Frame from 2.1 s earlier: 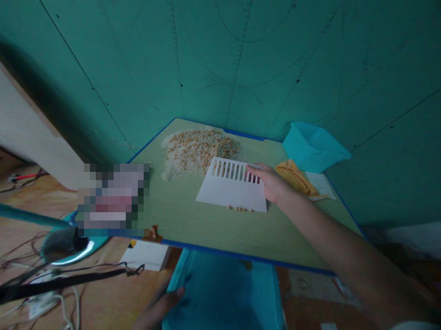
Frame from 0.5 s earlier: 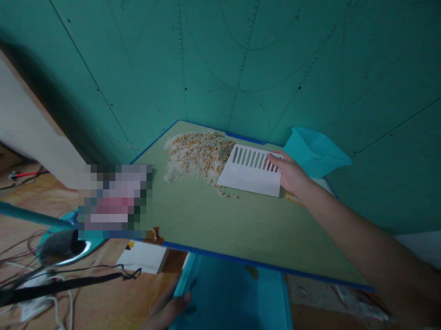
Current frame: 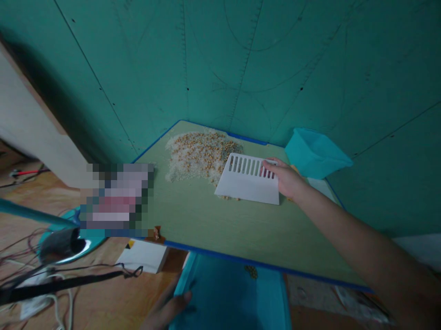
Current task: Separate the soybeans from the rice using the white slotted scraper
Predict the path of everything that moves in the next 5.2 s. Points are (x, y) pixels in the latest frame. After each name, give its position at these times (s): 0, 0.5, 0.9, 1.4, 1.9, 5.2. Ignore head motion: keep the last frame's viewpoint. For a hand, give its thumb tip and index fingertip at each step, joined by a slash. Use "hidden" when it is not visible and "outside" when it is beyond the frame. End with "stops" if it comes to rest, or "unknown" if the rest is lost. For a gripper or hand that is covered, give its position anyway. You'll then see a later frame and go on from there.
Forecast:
white slotted scraper: (249, 180) (247, 185) (246, 192) (248, 234) (252, 186) (213, 198)
left hand: (187, 288)/(188, 295) (187, 286)/(192, 284) (186, 287)/(190, 290) (182, 286)/(193, 266) (185, 287)/(191, 277) unknown
right hand: (262, 161)/(266, 162) (259, 167)/(263, 168) (259, 172)/(263, 173) (267, 209)/(271, 210) (272, 173)/(278, 172) (227, 176)/(233, 175)

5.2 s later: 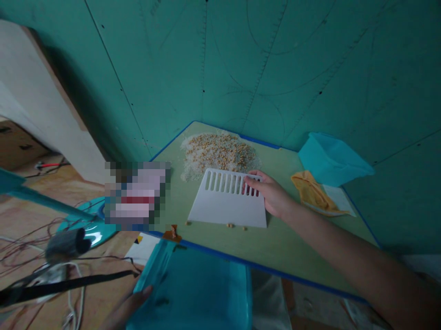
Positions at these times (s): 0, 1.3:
right hand: (245, 178)/(249, 177) (253, 185)/(257, 187)

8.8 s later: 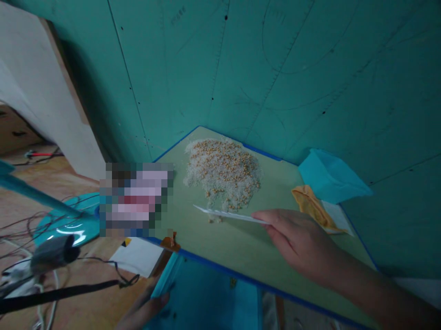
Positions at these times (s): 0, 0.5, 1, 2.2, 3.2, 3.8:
white slotted scraper: (232, 216) (230, 218) (226, 229) (224, 253) (228, 267) (229, 267)
right hand: (270, 226)/(251, 220) (267, 227)/(250, 221) (269, 237)/(250, 233) (273, 260)/(252, 256) (280, 279)/(257, 276) (280, 280)/(256, 276)

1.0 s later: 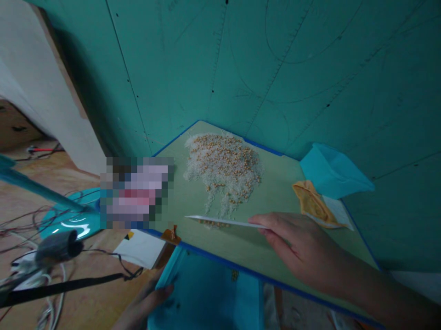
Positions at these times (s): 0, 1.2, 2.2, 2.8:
white slotted scraper: (226, 222) (224, 245) (228, 259) (229, 259)
right hand: (269, 230)/(250, 226) (273, 252)/(252, 249) (279, 270)/(256, 268) (280, 271)/(255, 267)

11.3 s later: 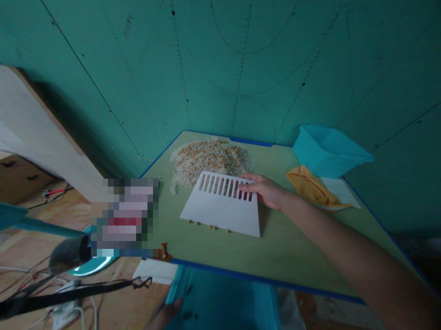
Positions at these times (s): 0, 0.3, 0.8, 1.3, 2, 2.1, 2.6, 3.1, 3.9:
white slotted scraper: (223, 204) (219, 210) (217, 225) (220, 235) (239, 174) (252, 158) (254, 166) (246, 179) (236, 192)
blue plastic tray: (222, 303) (206, 301) (198, 302) (211, 304) (221, 306) (225, 307) hidden hidden (217, 309)
left hand: (180, 294)/(183, 276) (168, 286)/(169, 269) (152, 291)/(161, 269) (165, 283)/(169, 276) (177, 287)/(184, 285) (183, 294)/(190, 292) unknown
right hand: (237, 189)/(235, 182) (234, 195)/(231, 189) (230, 207)/(227, 200) (237, 221)/(232, 212) (258, 172)/(257, 163) (269, 160)/(271, 152) (268, 165)/(266, 157) (259, 175)/(256, 169) (252, 187)/(248, 182)

